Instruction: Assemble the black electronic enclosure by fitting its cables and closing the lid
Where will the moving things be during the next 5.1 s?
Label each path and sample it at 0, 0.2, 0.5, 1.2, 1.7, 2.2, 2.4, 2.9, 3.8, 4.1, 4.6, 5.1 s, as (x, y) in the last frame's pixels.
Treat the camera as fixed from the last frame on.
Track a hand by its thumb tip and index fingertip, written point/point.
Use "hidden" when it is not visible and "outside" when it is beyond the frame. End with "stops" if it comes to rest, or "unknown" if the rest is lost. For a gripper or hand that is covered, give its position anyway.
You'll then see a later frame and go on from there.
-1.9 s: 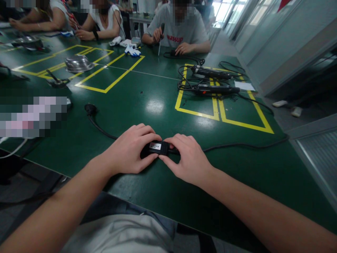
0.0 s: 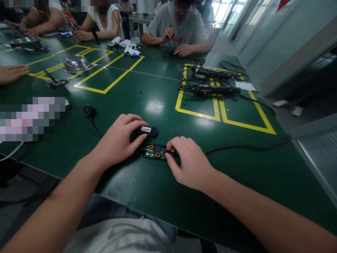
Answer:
black enclosure lid with white label: (147, 131) (147, 130) (147, 130) (147, 130) (147, 130) (147, 130) (151, 131) (156, 150) (157, 149) (150, 131) stops
left hand: (145, 134)/(146, 130) (143, 146)/(140, 148) (143, 149)/(141, 153) (139, 144)/(137, 151) (141, 144)/(138, 152) (146, 135)/(150, 126) (152, 137)/(153, 127) (157, 156)/(161, 147) (158, 155)/(161, 146) (150, 138)/(153, 127) (145, 137)/(145, 137) (146, 143)/(144, 148)
right hand: (169, 153)/(167, 155) (168, 154)/(167, 155) (168, 154)/(167, 155) (172, 148)/(168, 153) (172, 148)/(168, 151) (172, 147)/(166, 144) (173, 145)/(166, 141) (167, 156)/(164, 148) (163, 156)/(163, 148) (167, 155)/(165, 143) (169, 153)/(167, 153) (169, 153)/(167, 153)

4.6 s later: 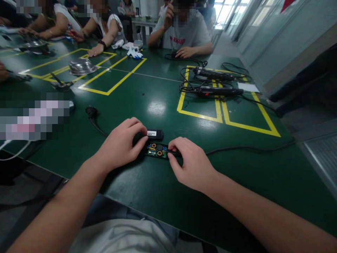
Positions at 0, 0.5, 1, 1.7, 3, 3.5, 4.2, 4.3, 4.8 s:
black enclosure lid with white label: (152, 134) (153, 134) (153, 134) (154, 135) (158, 150) (158, 150) (149, 130) stops
left hand: (147, 138)/(146, 138) (148, 144)/(146, 149) (147, 144)/(143, 150) (149, 142)/(157, 133) (156, 156)/(160, 146) (157, 154)/(159, 144) (148, 144)/(144, 141) (149, 149)/(143, 150) (147, 143)/(144, 149)
right hand: (171, 154)/(168, 154) (170, 155)/(169, 154) (171, 151)/(170, 157) (172, 151)/(171, 155) (165, 158)/(162, 149) (166, 158)/(164, 142) (169, 154)/(168, 153) (169, 155)/(167, 155) (171, 154)/(170, 153)

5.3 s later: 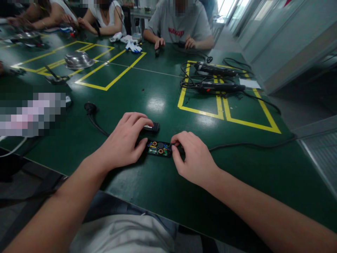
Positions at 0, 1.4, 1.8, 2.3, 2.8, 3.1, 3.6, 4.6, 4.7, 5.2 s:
black enclosure lid with white label: (149, 126) (159, 146) stops
left hand: (146, 137)/(152, 128) (157, 151)/(162, 142) (156, 151)/(162, 142) stops
right hand: (175, 146)/(171, 148) (165, 153)/(166, 145) (164, 153)/(166, 146) (165, 153)/(165, 145) (166, 150)/(162, 142) (168, 148)/(162, 141) (167, 150)/(165, 144) (171, 153)/(169, 145) (170, 153)/(169, 145) (172, 155)/(173, 144)

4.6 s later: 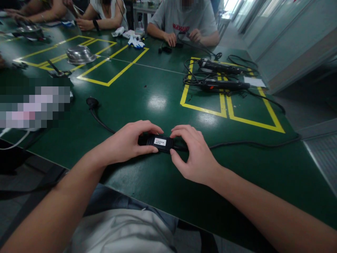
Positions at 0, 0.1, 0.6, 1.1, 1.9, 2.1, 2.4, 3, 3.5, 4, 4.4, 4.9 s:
black enclosure lid with white label: (161, 143) (161, 143) (161, 143) (161, 143) (152, 125) (154, 124) (154, 124) (154, 124) (154, 124) (154, 125) (161, 145) (161, 145)
left hand: (158, 149)/(161, 136) (157, 149)/(161, 137) (157, 150)/(161, 137) (157, 149)/(161, 137) (151, 134)/(149, 130) (153, 147)/(147, 142) (155, 149)/(150, 143) (149, 136)/(150, 138) (149, 136)/(149, 137) (150, 130)/(153, 117) (157, 150)/(165, 139) (158, 150)/(165, 140)
right hand: (172, 150)/(171, 142) (172, 150)/(171, 142) (173, 152)/(174, 141) (176, 151)/(175, 142) (173, 150)/(170, 143) (168, 151)/(168, 146) (165, 152)/(168, 150) (179, 141)/(169, 139) (177, 140)/(171, 142) (179, 138)/(171, 136) (178, 139)/(171, 137) (173, 143)/(170, 145)

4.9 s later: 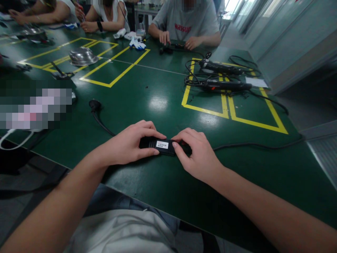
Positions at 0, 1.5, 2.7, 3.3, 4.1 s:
black enclosure lid with white label: (163, 145) (157, 124) (157, 124) (157, 124) (164, 146)
left hand: (160, 151)/(166, 141) (156, 146)/(152, 140) (149, 136)/(154, 140) (152, 132)/(157, 125) (158, 151)/(166, 140)
right hand: (175, 143)/(171, 146) (172, 147)/(171, 145) (180, 143)/(172, 141) (179, 141)/(173, 140) (185, 149)/(175, 135)

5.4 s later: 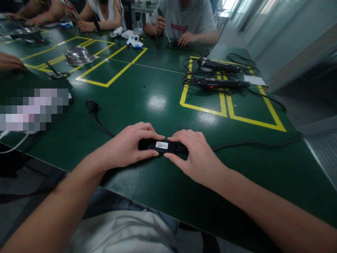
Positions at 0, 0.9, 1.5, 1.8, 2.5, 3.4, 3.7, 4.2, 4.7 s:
left hand: (158, 152)/(165, 141) (157, 152)/(164, 142) (157, 152)/(163, 141) (157, 152)/(164, 141) (158, 152)/(164, 142) (158, 152)/(164, 141) (159, 152)/(164, 141) (160, 148)/(165, 140) (159, 139)/(162, 136)
right hand: (167, 152)/(168, 146) (166, 153)/(167, 146) (165, 153)/(167, 146) (165, 153)/(167, 146) (166, 153)/(167, 146) (164, 154)/(164, 145) (164, 154)/(164, 140) (165, 154)/(164, 136) (165, 154)/(165, 131)

